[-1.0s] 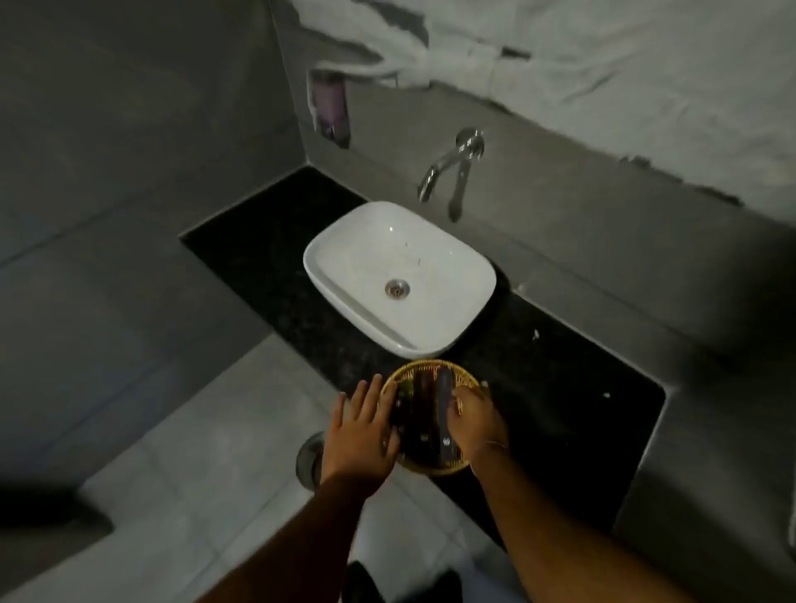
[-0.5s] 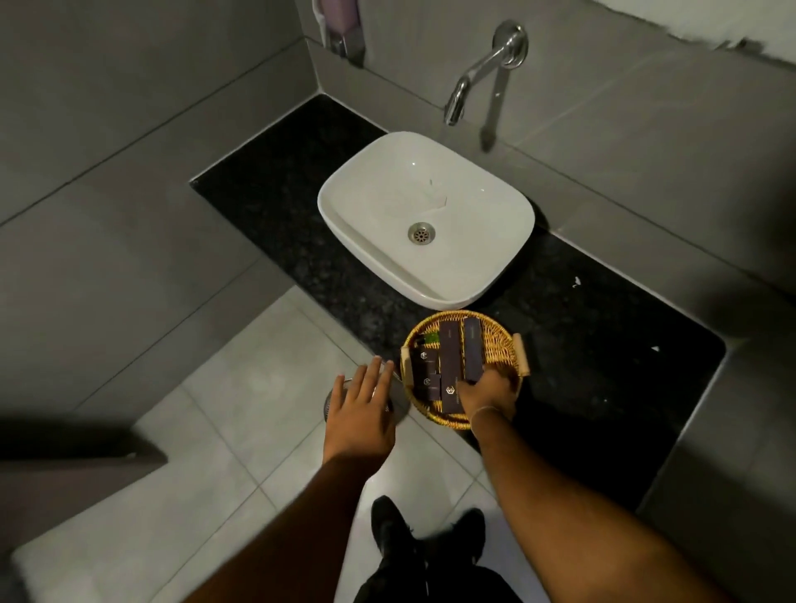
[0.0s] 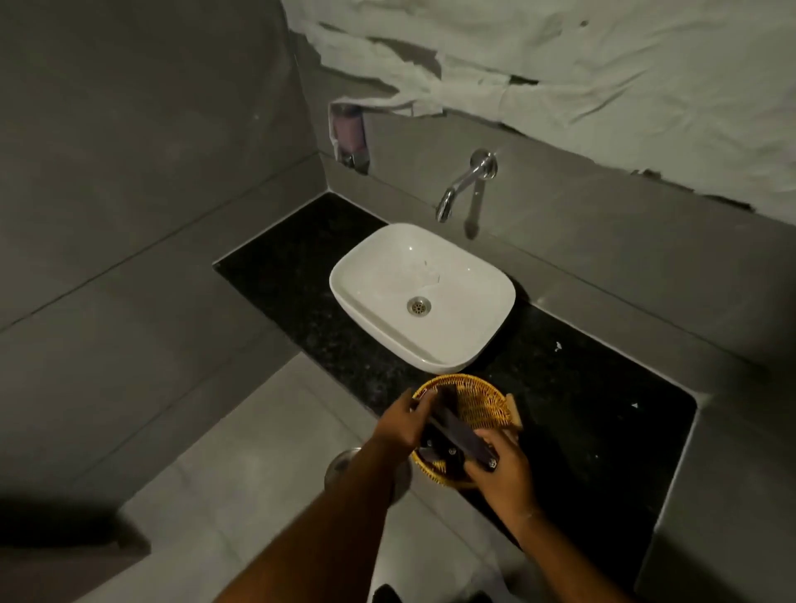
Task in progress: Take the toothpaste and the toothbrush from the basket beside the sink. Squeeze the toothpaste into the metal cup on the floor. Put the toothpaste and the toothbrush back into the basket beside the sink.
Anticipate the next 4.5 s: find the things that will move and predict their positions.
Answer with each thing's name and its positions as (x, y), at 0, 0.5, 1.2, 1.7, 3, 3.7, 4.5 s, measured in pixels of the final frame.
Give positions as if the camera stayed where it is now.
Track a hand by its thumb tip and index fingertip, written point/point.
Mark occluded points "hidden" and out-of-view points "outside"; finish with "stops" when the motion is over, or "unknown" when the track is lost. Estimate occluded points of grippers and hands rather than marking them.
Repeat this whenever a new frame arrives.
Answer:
long dark cardboard box: (460, 434) (469, 432) (469, 409) (396, 398) (318, 489) hidden hidden
white toothbrush: hidden hidden hidden hidden (450, 466) (454, 496) (431, 458)
small white toothpaste tube with red cap: hidden hidden hidden hidden (485, 508) (474, 551) (460, 458)
left hand: (434, 394)/(426, 397) (424, 369)/(445, 397) (474, 424)/(467, 405) (462, 431)/(444, 400) (330, 498)/(319, 501) (309, 526)/(304, 515) (421, 464)/(436, 472)
right hand: (467, 470)/(472, 442) (475, 470)/(479, 438) (491, 383)/(476, 391) (467, 417)/(449, 423) (477, 485)/(472, 505) (474, 554)/(463, 560) (456, 442)/(450, 453)

